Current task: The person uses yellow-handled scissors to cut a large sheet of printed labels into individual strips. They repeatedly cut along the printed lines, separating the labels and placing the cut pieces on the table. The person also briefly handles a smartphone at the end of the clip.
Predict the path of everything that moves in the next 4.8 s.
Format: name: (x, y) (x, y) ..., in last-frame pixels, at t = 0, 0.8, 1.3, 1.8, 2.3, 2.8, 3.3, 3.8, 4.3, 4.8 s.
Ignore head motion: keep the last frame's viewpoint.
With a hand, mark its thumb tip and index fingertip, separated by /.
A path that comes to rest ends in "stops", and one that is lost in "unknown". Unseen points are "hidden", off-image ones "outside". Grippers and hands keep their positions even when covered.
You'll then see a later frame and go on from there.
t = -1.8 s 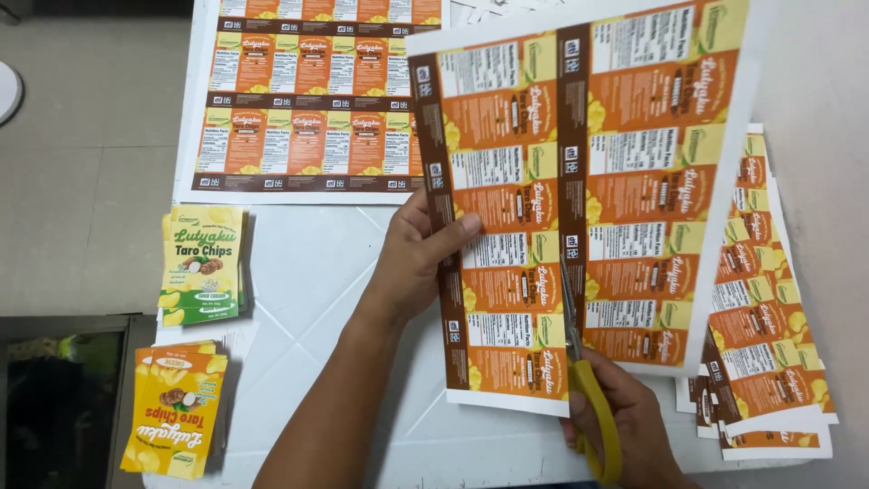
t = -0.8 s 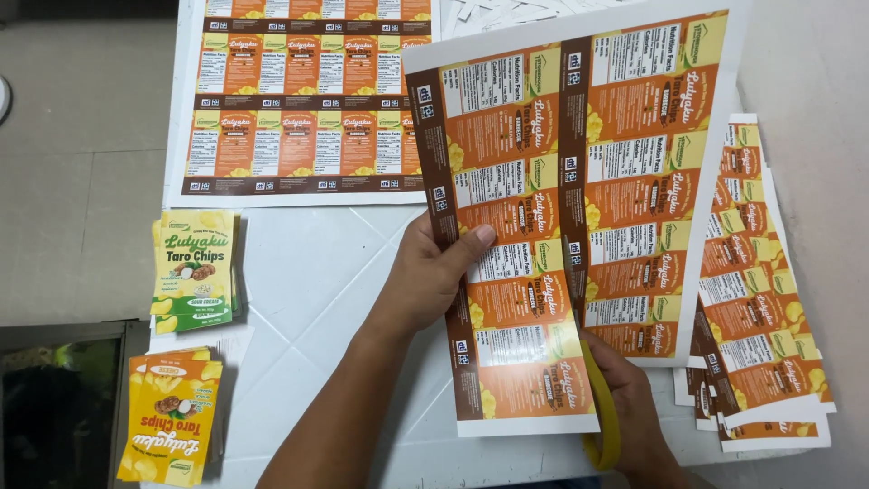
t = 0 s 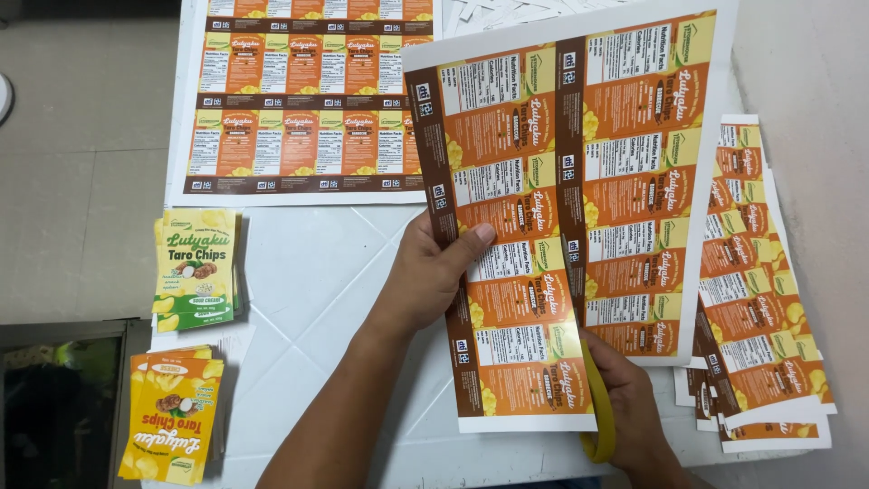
yellow-handled scissors: (595, 380) (602, 373) (598, 368) (592, 370) (592, 370) (589, 367) (593, 363) (591, 361) (592, 360) (594, 348)
orange label strip: (500, 234) (515, 244) (513, 245) (503, 260) (511, 287) (507, 284) (510, 288) (510, 288) (511, 288) (518, 300)
orange label strip: (635, 187) (653, 198) (650, 194) (635, 201) (632, 224) (627, 218) (630, 224) (632, 224) (629, 226) (637, 236)
left hand: (491, 228)/(500, 214) (501, 235)/(509, 221) (500, 235)/(510, 222) (497, 251)/(503, 225) (497, 237)/(505, 230) (494, 236)/(504, 227) (496, 238)/(507, 230) (497, 239)/(507, 234) (497, 240)/(508, 233) (502, 246)/(512, 246)
right hand: (549, 393)/(555, 324) (569, 353)/(551, 319) (551, 365)/(551, 310) (548, 374)/(550, 314) (568, 359)/(544, 324) (547, 372)/(545, 319) (555, 366)/(548, 319) (548, 365)/(547, 309) (545, 367)/(542, 316) (554, 343)/(548, 300)

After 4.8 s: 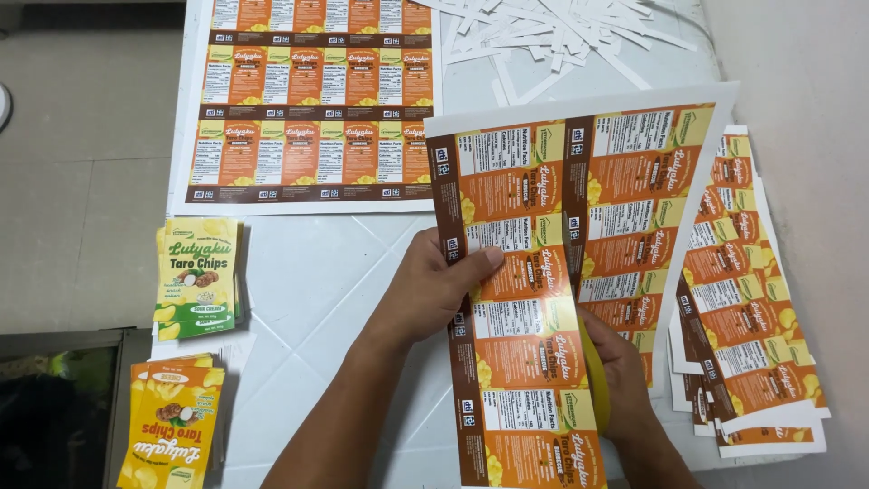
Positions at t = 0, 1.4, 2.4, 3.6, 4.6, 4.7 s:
yellow-handled scissors: (591, 353) (583, 370) (583, 360) (583, 346) (583, 334) (586, 327)
orange label strip: (516, 306) (513, 339) (513, 341) (514, 341) (518, 346) (519, 347)
orange label strip: (631, 242) (621, 293) (620, 293) (619, 293) (613, 287) (614, 287)
right hand: (552, 348)/(545, 305) (572, 363)/(540, 328) (583, 357)/(541, 317) (543, 358)/(540, 309) (552, 337)/(538, 301) (564, 325)/(539, 299)

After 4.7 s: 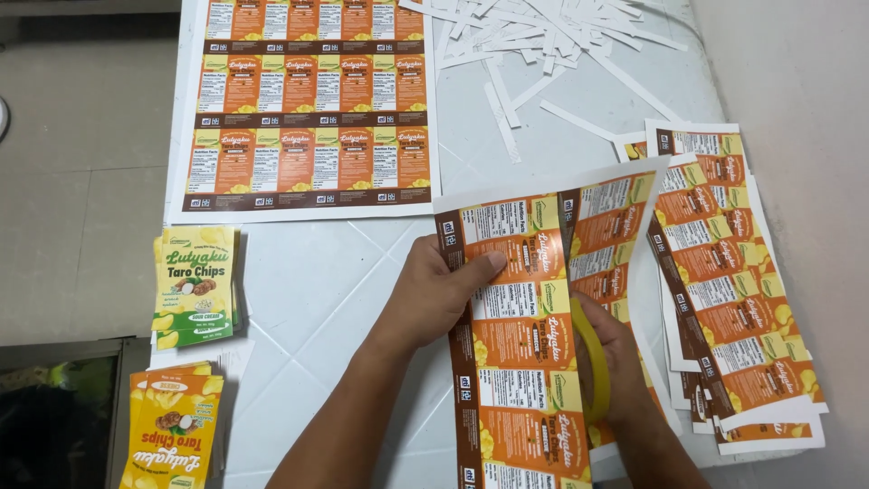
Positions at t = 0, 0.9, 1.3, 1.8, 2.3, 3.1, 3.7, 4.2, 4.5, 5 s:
yellow-handled scissors: (582, 326) (579, 313) (573, 298) (553, 279) (742, 357) (756, 399) (793, 456) (790, 455) (834, 457) (855, 452)
orange label strip: (516, 346) (516, 346) (517, 347) (498, 345) (420, 278) (482, 267) (714, 293) (780, 305) stops
orange label strip: (611, 285) (614, 288) (616, 289) (592, 320) stops
left hand: (503, 255)/(511, 257) (507, 257)/(513, 258) (500, 255)/(509, 256) (497, 250)/(489, 251) (396, 207)/(386, 188) (475, 196)/(458, 170) (704, 268)/(657, 205) (750, 357)/(749, 340) (590, 281)/(576, 265) (620, 277)/(588, 251)
right hand: (560, 324)/(536, 299) (541, 328)/(541, 283) (543, 317)/(537, 280) (544, 296)/(529, 271) (786, 389)/(694, 340) (808, 438)/(708, 381) outside/(745, 448) outside/(751, 455) outside/(800, 463) outside/(825, 457)

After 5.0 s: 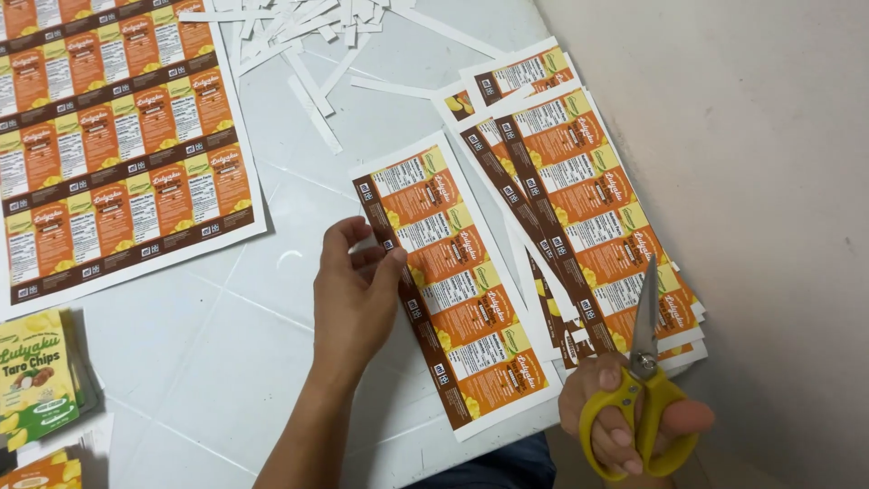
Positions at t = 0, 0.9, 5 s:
yellow-handled scissors: (644, 374) (650, 361) (550, 428)
large sheet of orange labels: (115, 139) (115, 139) (437, 266)
left hand: (397, 251)/(373, 230) (418, 235)/(369, 162) (152, 384)/(142, 342)
right hand: (707, 419)/(611, 388) (692, 407)/(612, 367) (542, 365)/(530, 398)

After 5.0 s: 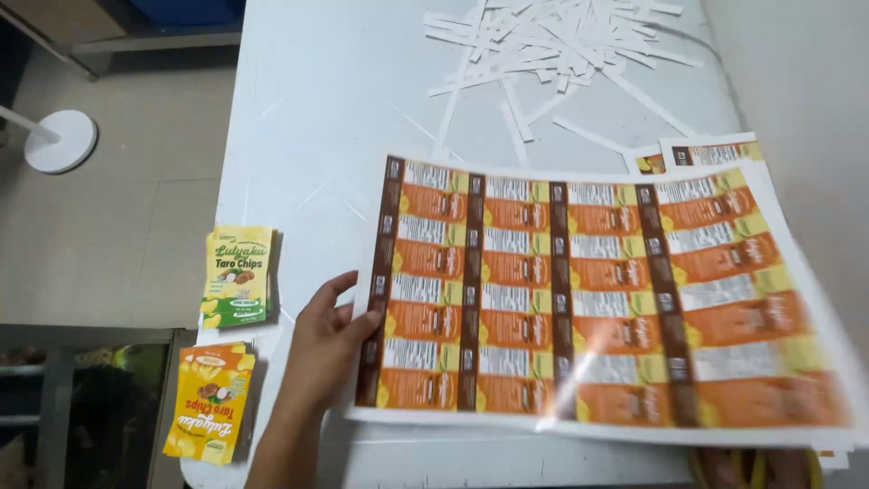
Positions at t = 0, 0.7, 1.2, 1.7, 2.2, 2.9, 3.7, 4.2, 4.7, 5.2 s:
yellow-handled scissors: (754, 465) (605, 425) (528, 411) (513, 380) (510, 379) (511, 378) (507, 378) (509, 378) (508, 380) (516, 384)
large sheet of orange labels: (577, 299) (530, 194) (503, 171) (510, 175) (522, 170) (525, 170) stops
left hand: (372, 315)/(358, 279) (401, 228)/(391, 216) (387, 216)/(383, 193) stops
right hand: (754, 406)/(732, 433) (621, 458)/(579, 430) (552, 448)/(507, 416) (521, 412)/(493, 382) (526, 419)/(489, 379) (524, 419)/(489, 378) (522, 419)/(487, 379) (523, 420)/(488, 380) (521, 420)/(489, 381) (512, 420)/(496, 379)

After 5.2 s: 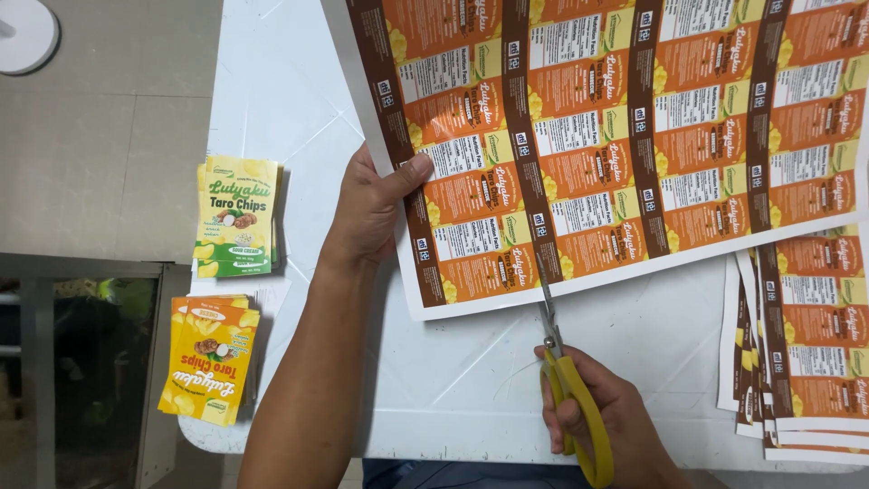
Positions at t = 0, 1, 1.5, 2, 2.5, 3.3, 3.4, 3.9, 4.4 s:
large sheet of orange labels: (625, 106) (606, 147) (627, 128) (636, 126) (643, 135) (646, 138) (644, 140) (650, 147) (629, 158)
left hand: (429, 161)/(427, 128) (440, 176)/(438, 148) (434, 175)/(430, 140) (432, 172)/(429, 134) (440, 179)/(437, 142) (443, 183)/(442, 147) (443, 183)/(442, 149) (451, 191)/(453, 158) (452, 195)/(447, 157)
right hand: (553, 400)/(533, 351) (557, 381)/(531, 368) (576, 397)/(537, 362) (565, 398)/(536, 363) (574, 401)/(538, 361) (561, 388)/(533, 357) (564, 389)/(534, 357) (567, 381)/(549, 396) (552, 374)/(553, 366)

